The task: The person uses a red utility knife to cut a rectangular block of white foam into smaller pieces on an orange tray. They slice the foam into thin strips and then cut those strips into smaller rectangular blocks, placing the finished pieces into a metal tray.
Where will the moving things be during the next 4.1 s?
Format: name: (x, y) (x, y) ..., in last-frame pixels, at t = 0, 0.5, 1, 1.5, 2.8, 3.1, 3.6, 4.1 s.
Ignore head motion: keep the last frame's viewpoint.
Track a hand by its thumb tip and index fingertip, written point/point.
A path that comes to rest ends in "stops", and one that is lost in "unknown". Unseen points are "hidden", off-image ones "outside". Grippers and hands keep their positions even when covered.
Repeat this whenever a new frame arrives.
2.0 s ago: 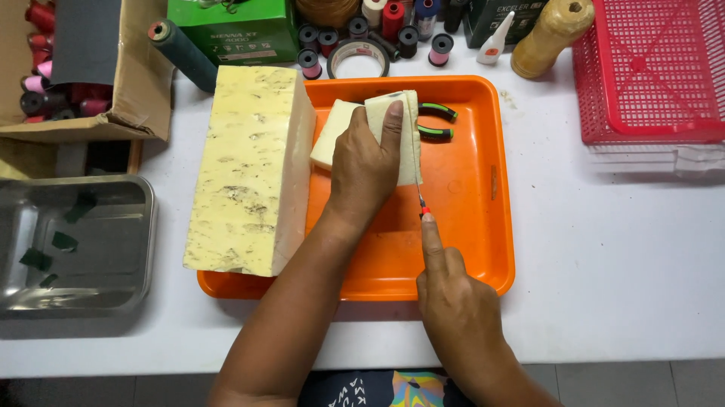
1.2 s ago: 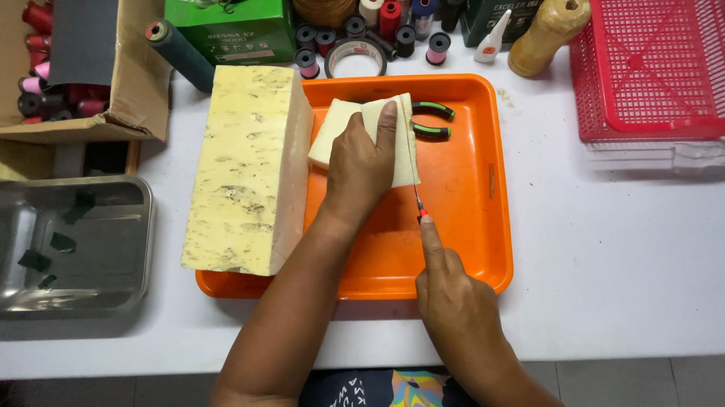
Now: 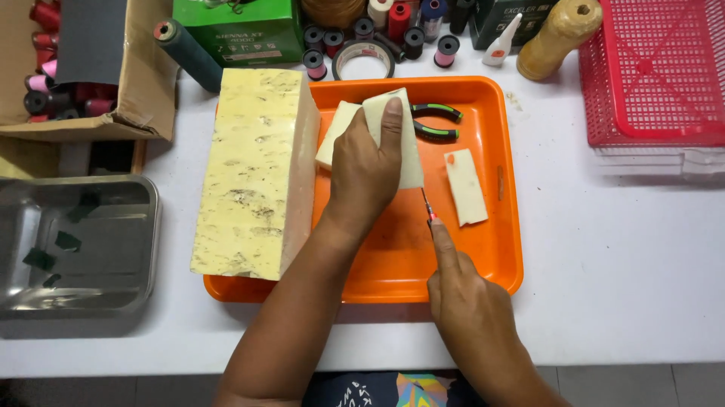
red utility knife: (432, 215) (478, 222) (438, 219) (431, 236) (429, 229) stops
thick white foam block: (397, 138) (416, 150) (396, 176) (396, 181) (473, 166) (453, 167) (469, 158) (422, 182)
left hand: (395, 103)/(394, 122) (378, 101)/(433, 115) (369, 137)/(401, 132) (368, 163)/(396, 153) (383, 179)/(391, 129) (349, 146)/(395, 152) (337, 138)/(369, 148) (354, 128)/(377, 135)
right hand: (440, 273)/(438, 225) (488, 269)/(489, 224) (461, 258)/(450, 221) (440, 253)/(425, 221) (482, 203)/(512, 160) (452, 214)/(470, 166) (485, 192)/(498, 143) (432, 217)/(447, 186)

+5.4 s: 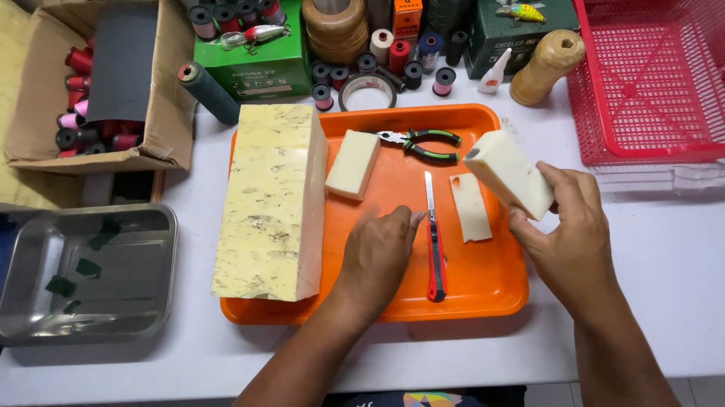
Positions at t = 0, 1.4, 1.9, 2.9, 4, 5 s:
red utility knife: (434, 241) (434, 241) (434, 241) (434, 241) (523, 202) (502, 206)
thick white foam block: (510, 173) (467, 190) (357, 98) (269, 123) stops
small pale foam block: (352, 164) (357, 156) (361, 164) (362, 166) (429, 188) (435, 210)
left hand: (424, 219)/(398, 242) (412, 208)/(377, 165) (409, 219)/(379, 175) (392, 197)/(376, 185) (393, 200)/(405, 178) (423, 218)/(408, 187)
right hand: (520, 213)/(542, 163) (484, 224)/(494, 179) (384, 128)/(378, 83) (426, 161)/(441, 167) (517, 228)/(505, 216) (461, 230)/(462, 195)

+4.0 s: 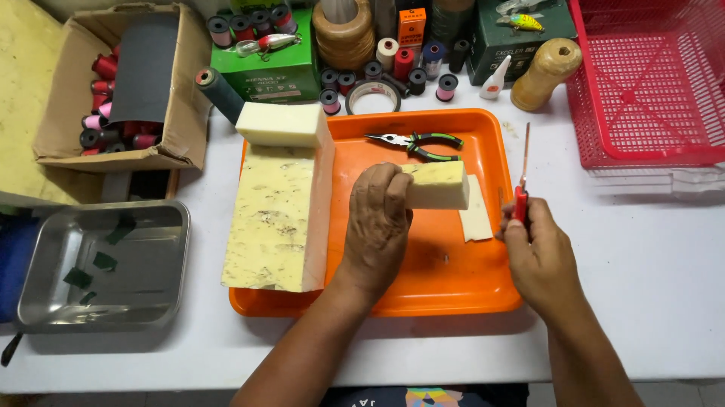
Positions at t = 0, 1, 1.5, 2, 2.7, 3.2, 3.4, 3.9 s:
red utility knife: (521, 201) (501, 204) (499, 202) (494, 200) (495, 210) (508, 214) (489, 219) (466, 215)
small pale foam block: (431, 185) (436, 206) (435, 204) (432, 195) (409, 192) (409, 186) (410, 184) (410, 192)
left hand: (396, 198)/(407, 176) (425, 215)/(410, 186) (409, 216)/(410, 186) (416, 197)/(389, 165) (418, 210)/(411, 172) (430, 207)/(410, 162) (422, 193)/(412, 169) (409, 183)/(408, 166)
right hand: (516, 226)/(504, 215) (461, 227)/(462, 194) (460, 227)/(462, 197) (463, 222)/(465, 199) (498, 232)/(482, 213) (507, 241)/(504, 219) (493, 255)/(493, 211) (479, 259)/(473, 214)

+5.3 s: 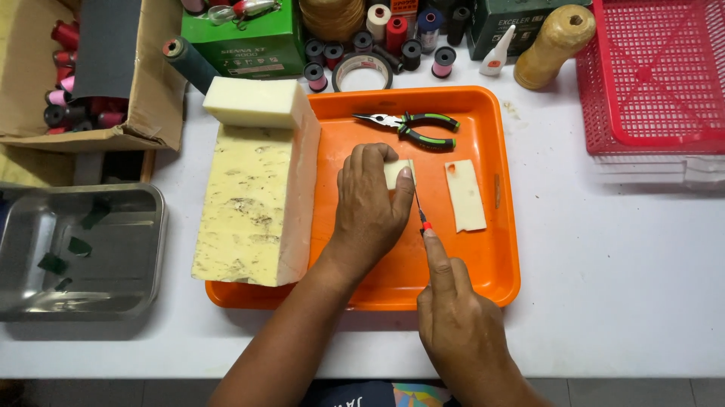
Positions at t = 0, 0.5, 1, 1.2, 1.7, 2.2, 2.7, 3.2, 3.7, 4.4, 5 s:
right hand: (434, 285)/(430, 234) (437, 286)/(431, 236) (434, 283)/(430, 232) (431, 280)/(430, 230) (432, 288)/(431, 237) (431, 271)/(428, 223) (430, 282)/(427, 234) (422, 272)/(424, 223) (426, 288)/(427, 236) (426, 290)/(427, 238) (415, 270)/(417, 224)

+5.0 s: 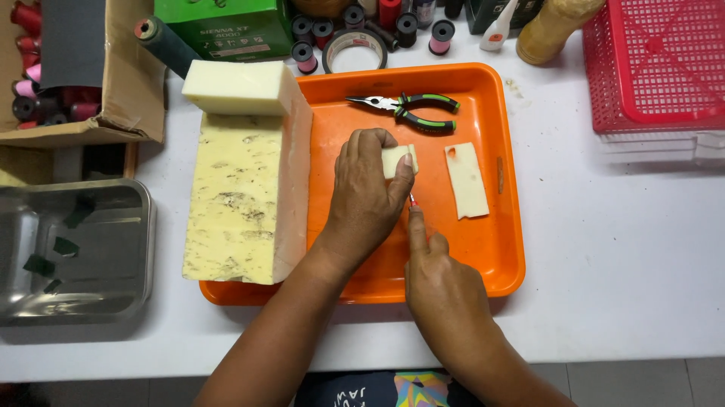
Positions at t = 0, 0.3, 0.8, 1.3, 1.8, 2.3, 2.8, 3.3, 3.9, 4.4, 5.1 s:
red utility knife: (413, 205) (413, 203) (418, 221) (419, 222) (422, 203) (420, 195) (418, 194) (414, 194) (431, 202) (424, 237) (424, 237)
small pale foam block: (395, 162) (398, 161) (398, 162) (402, 165) (408, 146) (394, 136) (390, 144) (392, 143) (379, 178) (369, 185) (355, 195)
thin foam slice with a hole: (466, 180) (466, 180) (466, 180) (466, 180) (466, 180) (466, 180) (466, 180) (466, 180) (466, 180) (460, 167) (484, 163)
thin foam slice with a dark spot: hidden hidden hidden hidden hidden hidden hidden hidden (429, 135) (429, 135) (442, 121)
left hand: (405, 159)/(392, 146) (422, 170)/(405, 145) (422, 169)/(405, 147) (422, 169)/(405, 147) (440, 159)/(414, 123) (418, 112)/(401, 96) (408, 104)/(396, 104) (411, 102)/(398, 99) (396, 141)/(371, 121) (413, 153)/(390, 133) (445, 139)/(431, 145)
right hand: (416, 260)/(416, 212) (421, 260)/(418, 212) (432, 276)/(425, 224) (431, 264)/(418, 215) (430, 256)/(428, 208) (428, 245)/(426, 201) (431, 242)/(423, 199) (430, 242)/(422, 196) (440, 245)/(436, 205) (462, 203)/(463, 192) (468, 193)/(510, 144)

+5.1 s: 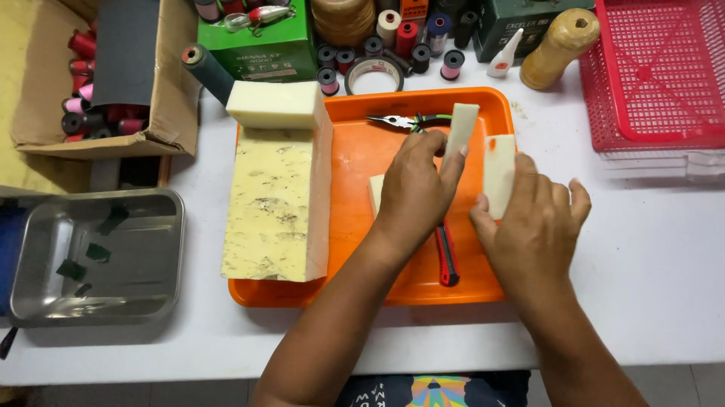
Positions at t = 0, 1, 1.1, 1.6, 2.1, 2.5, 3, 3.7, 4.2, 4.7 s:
thin foam slice with a hole: (498, 173) (464, 180) (465, 178) (457, 195) (447, 197) (472, 209) (358, 209) (150, 243) (168, 234) (176, 239)
thin foam slice with a dark spot: (459, 137) (444, 180) (448, 185) (462, 191) (457, 195) (476, 207) (364, 205) (154, 241) (173, 232) (180, 235)
left hand: (462, 152)/(449, 158) (447, 192)/(442, 182) (458, 197)/(454, 184) (460, 200)/(459, 193) (463, 217)/(436, 216) (466, 227)/(440, 232) (349, 247)/(317, 250) (172, 245)/(149, 249) (203, 248)/(193, 240) (180, 244)/(173, 234)
right hand: (482, 201)/(521, 157) (471, 208)/(483, 188) (470, 212)/(473, 202) (482, 212)/(476, 208) (465, 220)/(465, 218) (494, 220)/(482, 216) (497, 207)/(487, 213) (497, 205)/(487, 212) (499, 205)/(490, 212) (489, 213)/(485, 212)

